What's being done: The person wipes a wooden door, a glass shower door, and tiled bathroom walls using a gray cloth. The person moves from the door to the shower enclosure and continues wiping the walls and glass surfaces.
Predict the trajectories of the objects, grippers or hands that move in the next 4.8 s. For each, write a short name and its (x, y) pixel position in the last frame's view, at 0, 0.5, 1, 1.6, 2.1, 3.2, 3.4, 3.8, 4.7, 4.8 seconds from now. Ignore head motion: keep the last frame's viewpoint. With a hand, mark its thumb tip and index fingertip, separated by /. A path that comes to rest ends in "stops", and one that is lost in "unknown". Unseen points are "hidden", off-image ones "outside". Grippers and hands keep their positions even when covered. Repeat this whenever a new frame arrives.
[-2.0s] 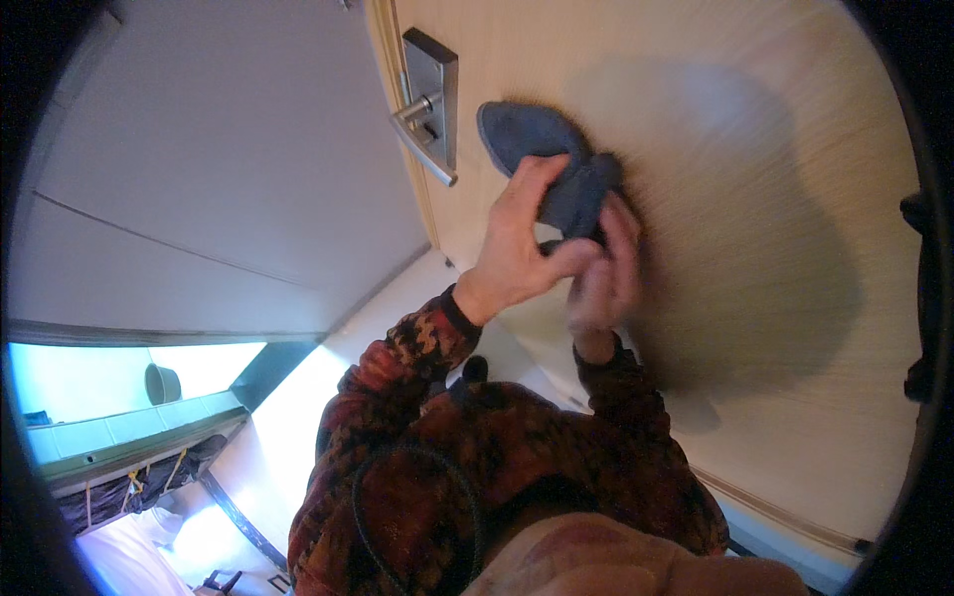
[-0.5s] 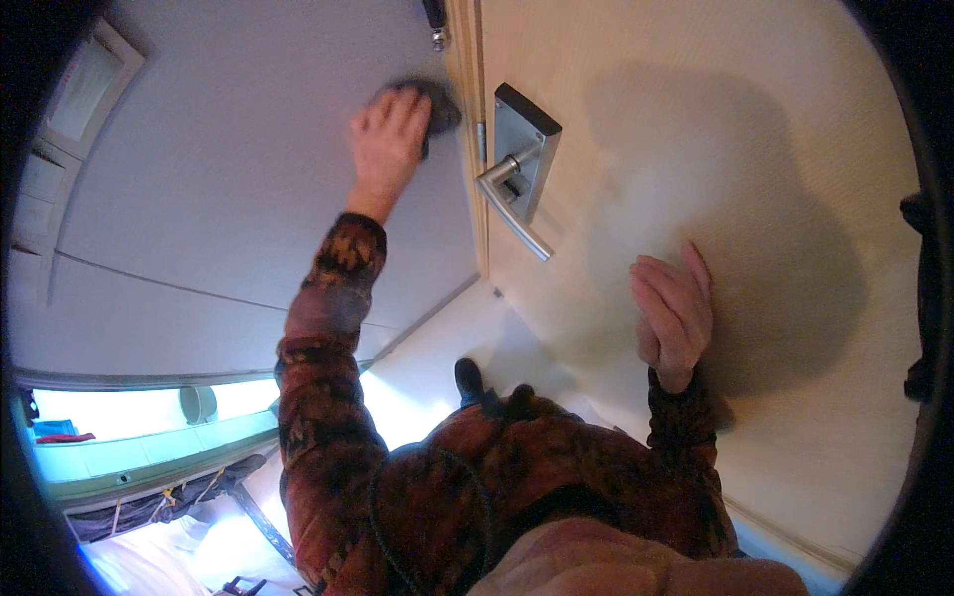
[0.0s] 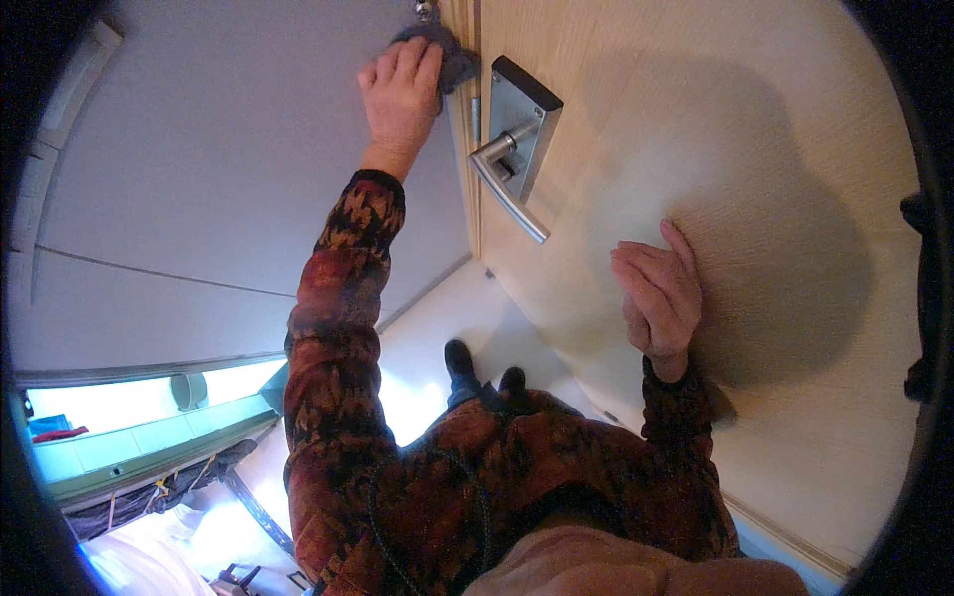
gray cloth: (441, 57) (454, 158) (494, 225) (469, 297) (402, 140) (380, 89) outside (412, 100) (269, 294) (276, 292)
left hand: (426, 74)/(433, 49) (454, 173)/(439, 147) (492, 225)/(481, 208) (474, 296)/(474, 285) (189, 295)/(168, 287) (161, 301)/(119, 301) (155, 304)/(118, 303) (153, 306)/(117, 307) (129, 377)/(109, 381) (126, 371)/(105, 383)
right hand: (628, 284)/(618, 266) (628, 281)/(614, 265) (610, 288)/(593, 278) (470, 303)/(463, 269) (403, 150)/(423, 105) (354, 100)/(379, 63) unknown

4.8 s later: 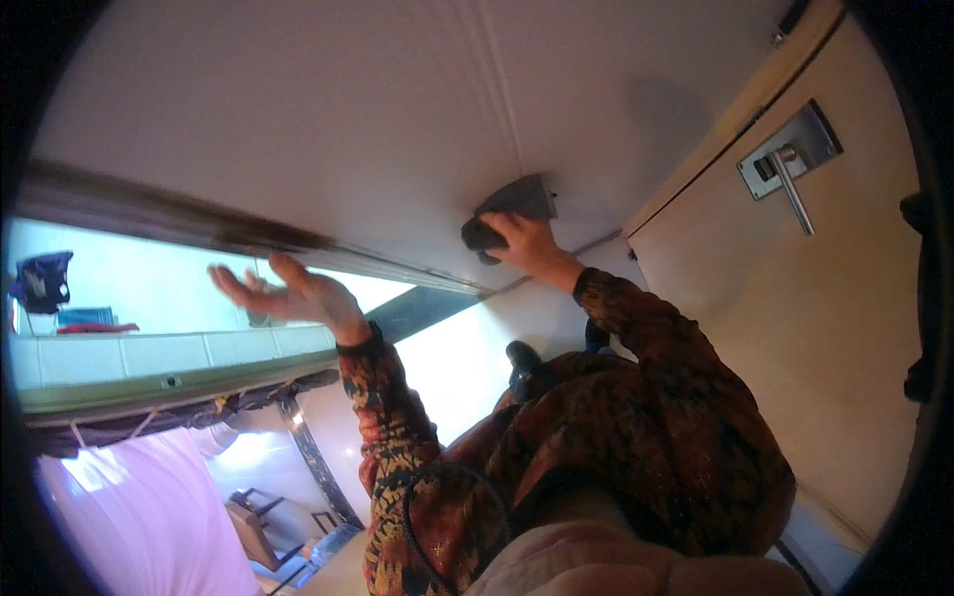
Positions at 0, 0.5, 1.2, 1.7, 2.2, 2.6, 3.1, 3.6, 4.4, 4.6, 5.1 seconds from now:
gray cloth: (507, 212) (320, 133) (204, 225) (238, 207) (331, 178) (449, 154) outside (468, 252) (385, 263) (422, 268) (507, 62)
left hand: (273, 256)/(221, 269) (260, 248)/(248, 224) (273, 228)/(268, 221) (269, 230)/(275, 210) (258, 224)/(262, 202) (252, 198)/(233, 193) (254, 173)/(159, 202) (270, 157)/(143, 201) (244, 185)/(148, 202) (238, 191)/(152, 202) (279, 165)/(161, 192)
right hand: (483, 252)/(478, 216) (321, 217)/(259, 183) (277, 234)/(236, 239) (279, 192)/(238, 197) (374, 163)/(344, 156) (456, 201)/(429, 167) outside (458, 281)/(452, 251) (384, 284)/(364, 256) (419, 288)/(408, 266) (465, 80)/(514, 26)

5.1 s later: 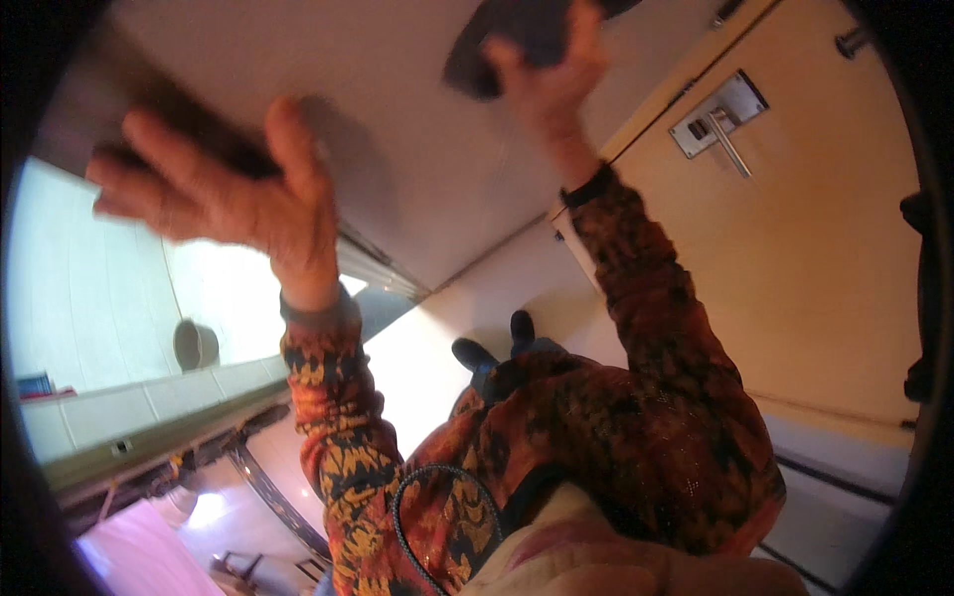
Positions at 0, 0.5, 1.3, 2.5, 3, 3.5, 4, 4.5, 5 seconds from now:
gray cloth: (519, 36) (603, 78) (612, 120) (590, 78) (492, 209) (476, 192) (386, 203) (394, 275) (370, 268)
left hand: (305, 99)/(148, 110) (221, 117)/(71, 171) (132, 186)/(69, 208) (172, 162)/(64, 211) (280, 118)/(106, 154) (355, 131)/(202, 108) (360, 335)/(340, 318) (434, 386)/(431, 378) (412, 381)/(410, 375)
right hand: (473, 50)/(531, 6) (569, 84)/(604, 65) (601, 93)/(610, 101) (576, 55)/(610, 44) (468, 218)/(492, 196) (450, 203)/(476, 170) (362, 228)/(381, 187) (388, 285)/(382, 256) (368, 278)/(354, 242)

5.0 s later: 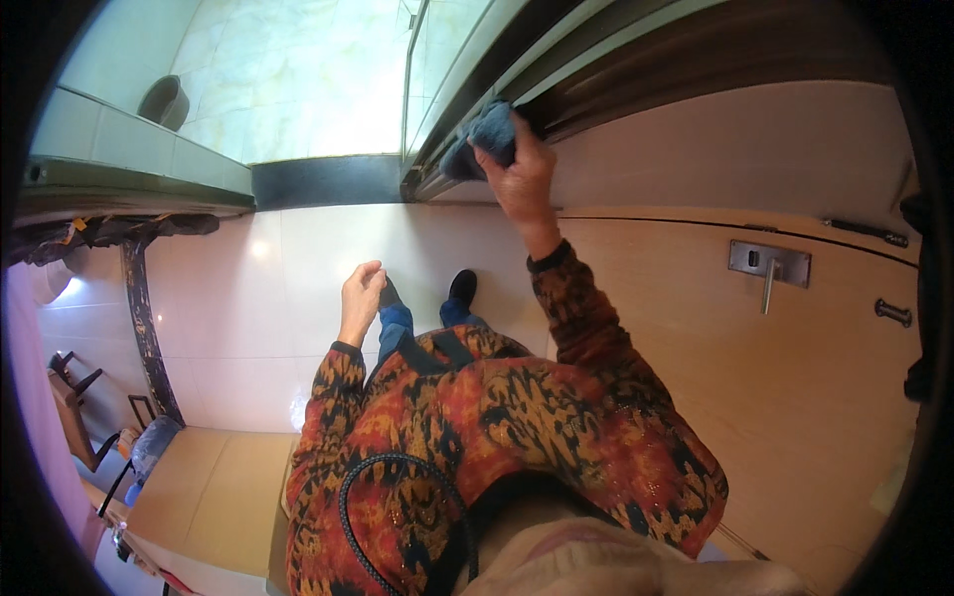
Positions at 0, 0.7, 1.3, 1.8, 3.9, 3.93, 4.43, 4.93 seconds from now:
gray cloth: (483, 140) (503, 111) (474, 103) outside (509, 65) (502, 80) (422, 167) (393, 113)
left hand: (382, 272)/(379, 265) (465, 107)/(462, 89) (470, 117)/(464, 72) outside (513, 61)/(508, 50) (504, 78)/(499, 69) (411, 139)/(418, 144) (384, 99)/(391, 98)
right hand: (468, 147)/(494, 106) (613, 170)/(648, 123) (749, 134)/(771, 106) (753, 142)/(766, 103) (796, 208)/(843, 225) (798, 204)/(844, 222) (574, 151)/(590, 98) (396, 123)/(387, 83)

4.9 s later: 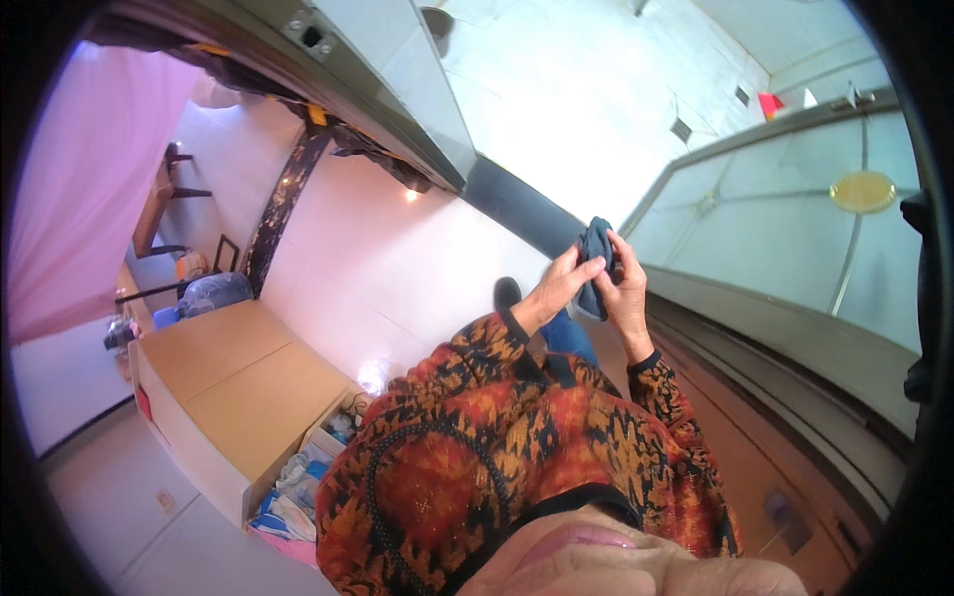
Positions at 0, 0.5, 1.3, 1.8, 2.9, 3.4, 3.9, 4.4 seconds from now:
gray cloth: (596, 262) (546, 136) (337, 0) hidden (406, 47) (423, 129) (365, 88) hidden
left hand: (597, 254)/(602, 244) (382, 124)/(348, 106) (307, 22)/(208, 28) (320, 19)/(199, 38) (215, 81)/(129, 135) (269, 16)/(159, 69) (347, 121)/(288, 82) (189, 30)/(163, 35)
right hand: (593, 269)/(608, 230) (553, 129)/(560, 92) (353, 19)/outside unknown

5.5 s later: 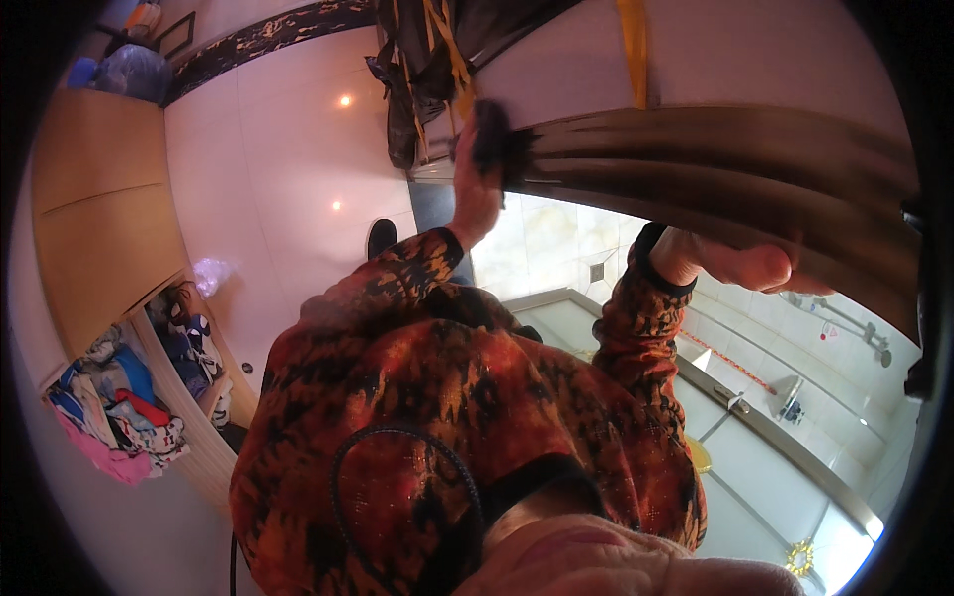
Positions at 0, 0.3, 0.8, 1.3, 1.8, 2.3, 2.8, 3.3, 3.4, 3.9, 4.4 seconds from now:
gray cloth: (496, 142) (444, 140) (510, 91) (676, 214) (879, 331) (657, 162) (809, 98) (684, 55) hidden outside hidden
left hand: (500, 152)/(486, 118) (442, 137)/(441, 129) (512, 83)/(502, 44) (669, 251)/(690, 196) (822, 435)/(889, 232) (778, 266)/(868, 123) (775, 237)/outside (778, 213)/outside (763, 224)/outside (572, 222)/(387, 22) (496, 167)/(360, 159)
right hand: (781, 266)/(859, 254) (786, 264)/(860, 249) (751, 235)/(836, 234) (722, 233)/(823, 212) (819, 304)/(874, 340) (652, 177)/(689, 172) (786, 132)/(800, 90) (683, 85)/(680, 38) unknown

